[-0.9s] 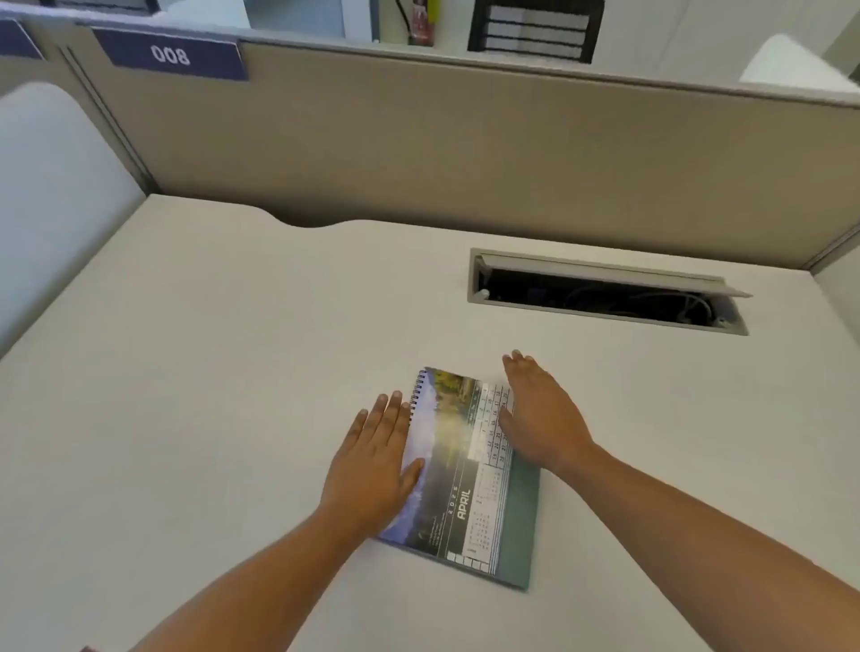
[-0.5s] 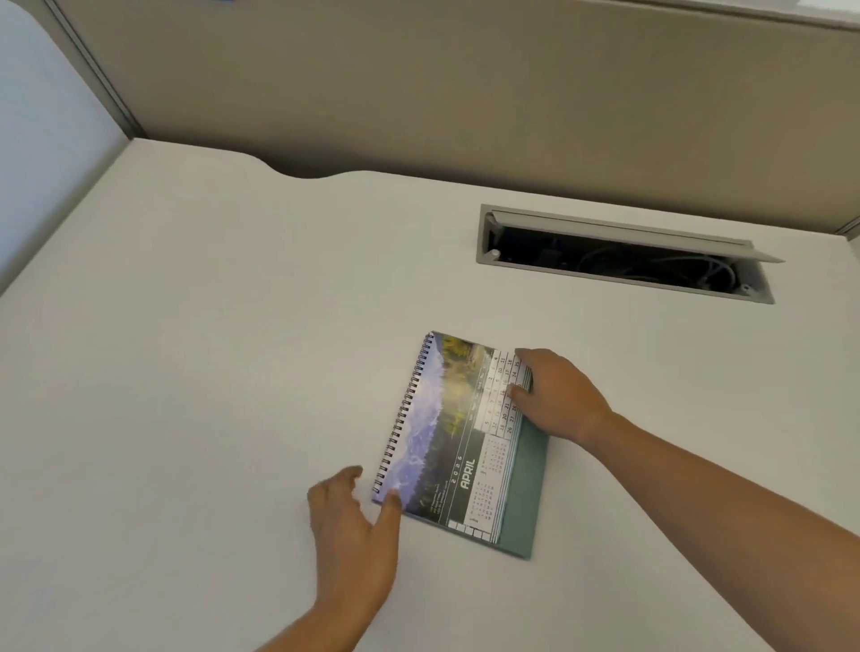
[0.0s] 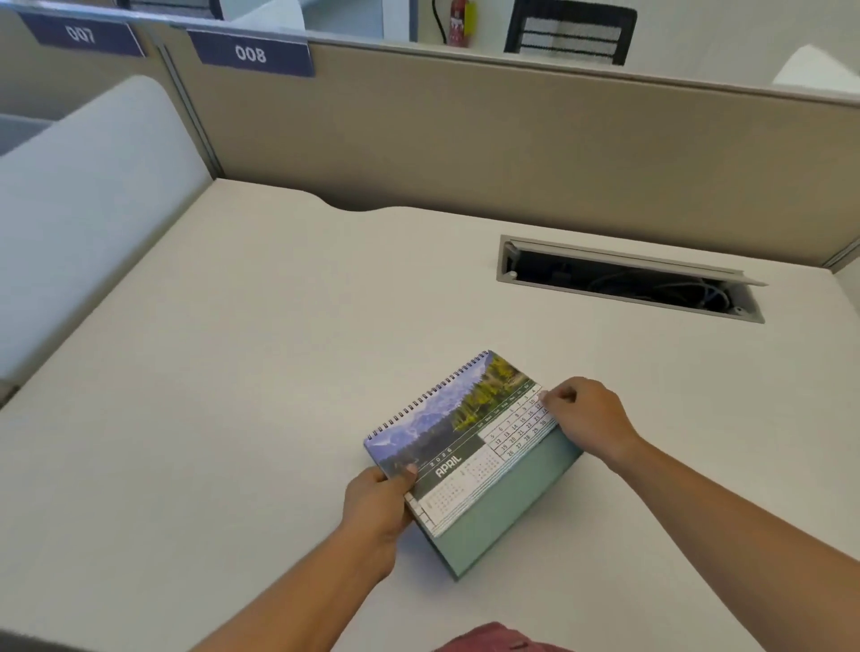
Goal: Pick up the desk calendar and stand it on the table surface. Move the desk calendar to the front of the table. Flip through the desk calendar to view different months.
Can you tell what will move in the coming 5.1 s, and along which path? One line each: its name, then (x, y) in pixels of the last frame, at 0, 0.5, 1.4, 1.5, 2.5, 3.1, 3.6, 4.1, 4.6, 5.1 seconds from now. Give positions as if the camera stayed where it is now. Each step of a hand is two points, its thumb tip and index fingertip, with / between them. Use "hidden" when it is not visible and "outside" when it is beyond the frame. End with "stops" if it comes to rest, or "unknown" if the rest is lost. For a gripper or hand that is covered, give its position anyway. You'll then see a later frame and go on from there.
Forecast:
spiral-bound desk calendar: (473, 457) (461, 429) (448, 445) (446, 444) (420, 239) (419, 244) (417, 244) (422, 252) (432, 253) (425, 242)
left hand: (414, 472)/(419, 473) (385, 394)/(399, 394) (340, 384)/(386, 413) (363, 390)/(383, 416) (341, 192)/(360, 228) (354, 251)/(353, 256) (378, 274)/(358, 257) (367, 286)/(375, 285) (382, 281)/(370, 290) (345, 261)/(373, 279)
right hand: (541, 391)/(546, 402) (555, 335)/(540, 367) (535, 400)/(536, 412) (539, 384)/(530, 407) (492, 181)/(492, 224) (468, 241)/(476, 239) (466, 246)/(474, 241) (471, 263)/(487, 248) (509, 279)/(515, 277) (522, 226)/(520, 225)

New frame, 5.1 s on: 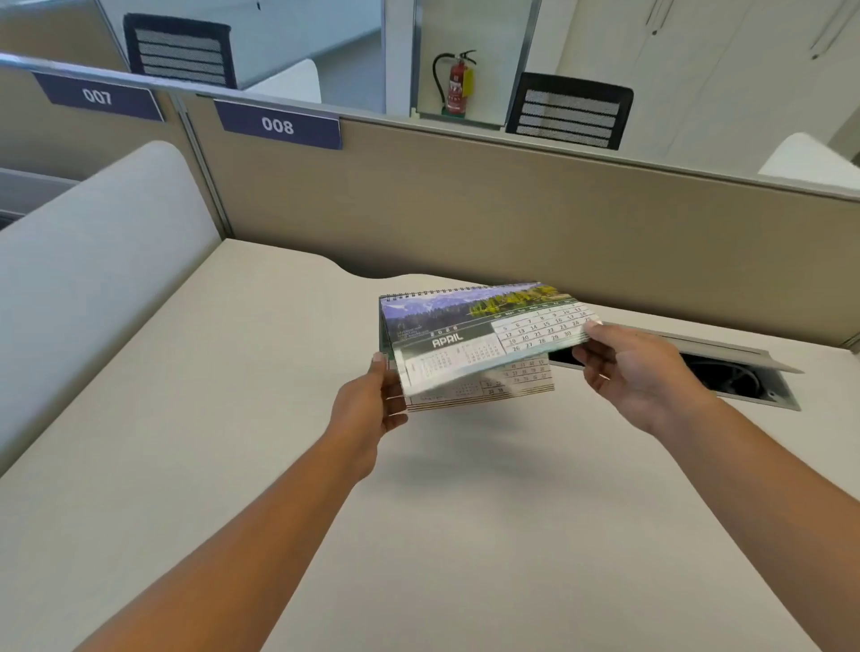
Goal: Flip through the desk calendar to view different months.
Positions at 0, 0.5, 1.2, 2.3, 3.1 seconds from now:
spiral-bound desk calendar: (477, 344) (465, 335) (472, 333) (474, 340) (451, 339)
left hand: (382, 357)/(411, 376) (397, 372)/(404, 372) (396, 235)/(393, 254) (361, 344)/(383, 305) (380, 357)/(367, 320)
right hand: (580, 328)/(578, 327) (563, 249)/(570, 257) (559, 352)/(556, 356) (617, 313)/(543, 332) (471, 310)/(495, 288)

